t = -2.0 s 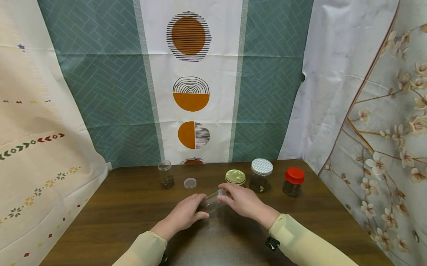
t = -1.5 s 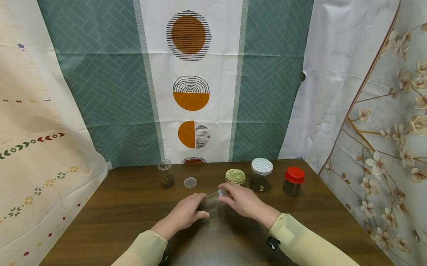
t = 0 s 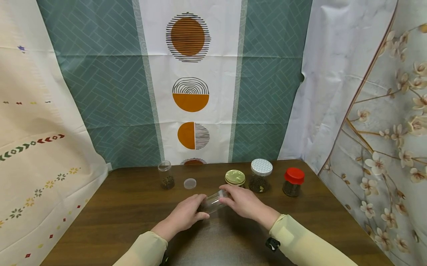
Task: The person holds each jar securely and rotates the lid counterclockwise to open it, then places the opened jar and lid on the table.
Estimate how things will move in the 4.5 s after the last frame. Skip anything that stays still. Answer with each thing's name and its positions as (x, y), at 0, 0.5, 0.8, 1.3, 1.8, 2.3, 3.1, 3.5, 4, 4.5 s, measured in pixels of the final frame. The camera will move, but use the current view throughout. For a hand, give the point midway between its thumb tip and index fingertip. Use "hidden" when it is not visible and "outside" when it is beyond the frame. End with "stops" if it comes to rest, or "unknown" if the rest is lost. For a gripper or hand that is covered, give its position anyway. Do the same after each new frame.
small clear jar: (209, 203) (209, 203) (209, 203) (209, 203) (209, 203) (208, 203) (205, 201) (202, 200) (196, 199) (187, 200)
small translucent lid: (223, 194) (223, 195) (223, 195) (222, 194) (222, 194) (222, 195) (223, 192) (223, 193) (221, 196) (213, 202)
left hand: (206, 209) (206, 209) (205, 209) (206, 210) (206, 211) (205, 210) (201, 209) (198, 209) (194, 209) (187, 209)
right hand: (217, 195) (217, 196) (217, 197) (215, 194) (216, 195) (217, 197) (216, 193) (216, 194) (215, 198) (208, 202)

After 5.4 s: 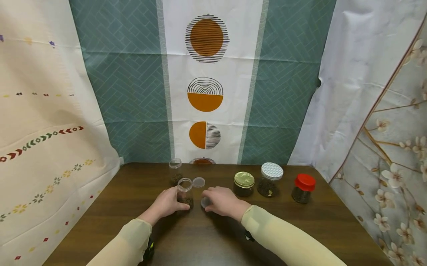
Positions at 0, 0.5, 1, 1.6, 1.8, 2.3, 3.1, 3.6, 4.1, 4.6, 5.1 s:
small clear jar: (185, 194) (182, 193) (180, 191) (177, 189) (177, 188) (175, 185) stops
small translucent lid: (206, 202) (200, 203) (199, 202) (199, 200) (198, 198) (197, 195) stops
left hand: (185, 204) (181, 201) (179, 199) (176, 198) (176, 196) (174, 193) (174, 193) (174, 193) (174, 193) (168, 177) (178, 174)
right hand: (202, 205) (196, 205) (196, 206) (200, 211) (197, 209) (196, 206) (197, 205) (196, 205) (195, 202) (197, 197) (207, 198)

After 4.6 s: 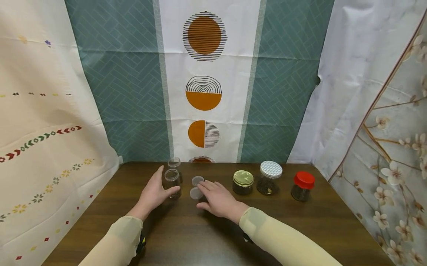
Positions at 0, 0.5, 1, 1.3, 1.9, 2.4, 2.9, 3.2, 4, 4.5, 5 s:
short jar with gold lid: (243, 183) (243, 183) (243, 183) (243, 183) (243, 183) (243, 183) (242, 182) (242, 183) (235, 188) (230, 192) (223, 198)
left hand: (167, 177) (177, 173) (193, 179) (202, 184) (210, 191) (213, 194) unknown
right hand: (195, 196) (206, 197) (219, 195) (226, 197) (235, 196) (240, 193) (242, 192) (242, 192) (237, 198) (232, 202) (226, 209)

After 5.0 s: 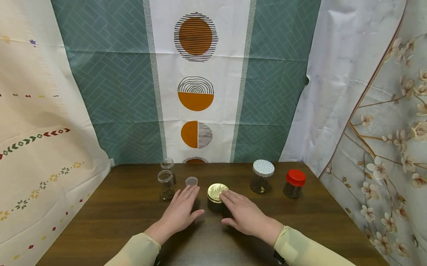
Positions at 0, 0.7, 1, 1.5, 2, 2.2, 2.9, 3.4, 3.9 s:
left hand: (199, 200) (197, 201) (198, 200) (202, 200) (207, 201) (208, 201) (212, 203) stops

